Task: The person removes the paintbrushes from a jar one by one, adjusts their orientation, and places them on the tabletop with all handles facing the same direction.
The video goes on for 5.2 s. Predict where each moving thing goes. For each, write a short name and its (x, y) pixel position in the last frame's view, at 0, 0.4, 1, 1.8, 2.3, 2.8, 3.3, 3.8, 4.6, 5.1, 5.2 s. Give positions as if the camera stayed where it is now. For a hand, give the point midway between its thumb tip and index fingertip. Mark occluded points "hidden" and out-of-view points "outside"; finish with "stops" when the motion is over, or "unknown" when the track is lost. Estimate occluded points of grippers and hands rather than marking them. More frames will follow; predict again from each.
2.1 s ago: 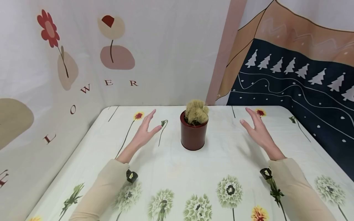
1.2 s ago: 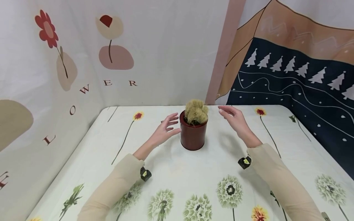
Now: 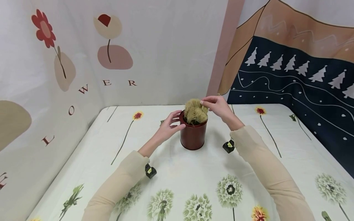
medium orange-handled paintbrush: (196, 106) (197, 105) (200, 101) (210, 89) (225, 87) (226, 108) (223, 124) (222, 135) (220, 140) (219, 142) (220, 143)
right hand: (197, 101) (197, 99) (202, 91) (220, 73) (236, 67) (229, 85) (222, 102) (220, 114) (218, 121) stops

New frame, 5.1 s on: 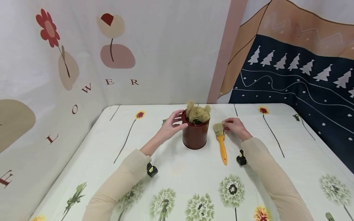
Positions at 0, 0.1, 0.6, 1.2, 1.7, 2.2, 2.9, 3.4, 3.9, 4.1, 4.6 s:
narrow orange-handled paintbrush: hidden hidden (207, 111) (207, 111) (207, 111) (207, 110) (214, 104) (223, 99) (232, 103) (234, 109) (238, 122)
right hand: (219, 123) (219, 123) (216, 114) (204, 107) (203, 108) (205, 108) (218, 93) (232, 82) (240, 82) (239, 89) (236, 100)

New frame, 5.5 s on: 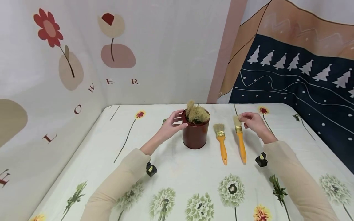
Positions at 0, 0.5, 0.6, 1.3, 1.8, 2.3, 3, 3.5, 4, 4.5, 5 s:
narrow orange-handled paintbrush: (241, 138) (237, 141) (237, 141) (237, 143) (238, 146) stops
wide orange-handled paintbrush: hidden hidden hidden hidden hidden hidden (201, 114) (201, 114) (200, 114) (203, 113) (208, 110)
right hand: (235, 117) (231, 123) (231, 123) (231, 125) (223, 121) (212, 119) (201, 117) (201, 116) (202, 113) (207, 106) (213, 99)

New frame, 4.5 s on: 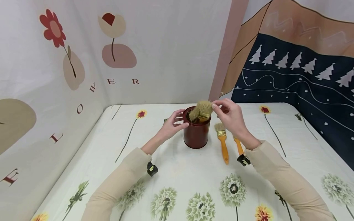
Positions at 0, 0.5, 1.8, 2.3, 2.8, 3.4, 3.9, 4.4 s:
wide orange-handled paintbrush: (204, 112) (209, 109) (240, 98) (248, 113) (252, 125) (253, 134) (253, 139) (253, 144)
right hand: (208, 106) (215, 98) (252, 81) (250, 91) (250, 102) (248, 110) (248, 117) (246, 124)

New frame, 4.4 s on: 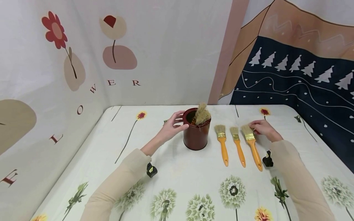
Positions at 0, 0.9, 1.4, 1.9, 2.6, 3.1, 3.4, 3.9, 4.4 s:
wide orange-handled paintbrush: (200, 114) (200, 114) (200, 114) (200, 114) (200, 114) (200, 114) (200, 114) (201, 111) (206, 107)
right hand: (245, 125) (244, 121) (228, 117) (213, 112) (202, 104) (201, 106) (202, 105) (206, 99) (216, 93)

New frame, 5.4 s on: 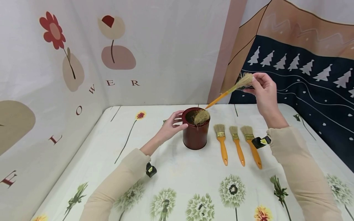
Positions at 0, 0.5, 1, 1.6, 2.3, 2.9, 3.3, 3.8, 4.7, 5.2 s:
wide orange-handled paintbrush: (229, 91) (242, 99) (247, 108) (256, 115) (268, 124) (272, 134) (270, 139) (268, 142) (268, 145) (268, 145)
right hand: (246, 77) (255, 81) (256, 89) (263, 92) (269, 101) (268, 111) (264, 116) (262, 120) (263, 120) (249, 118)

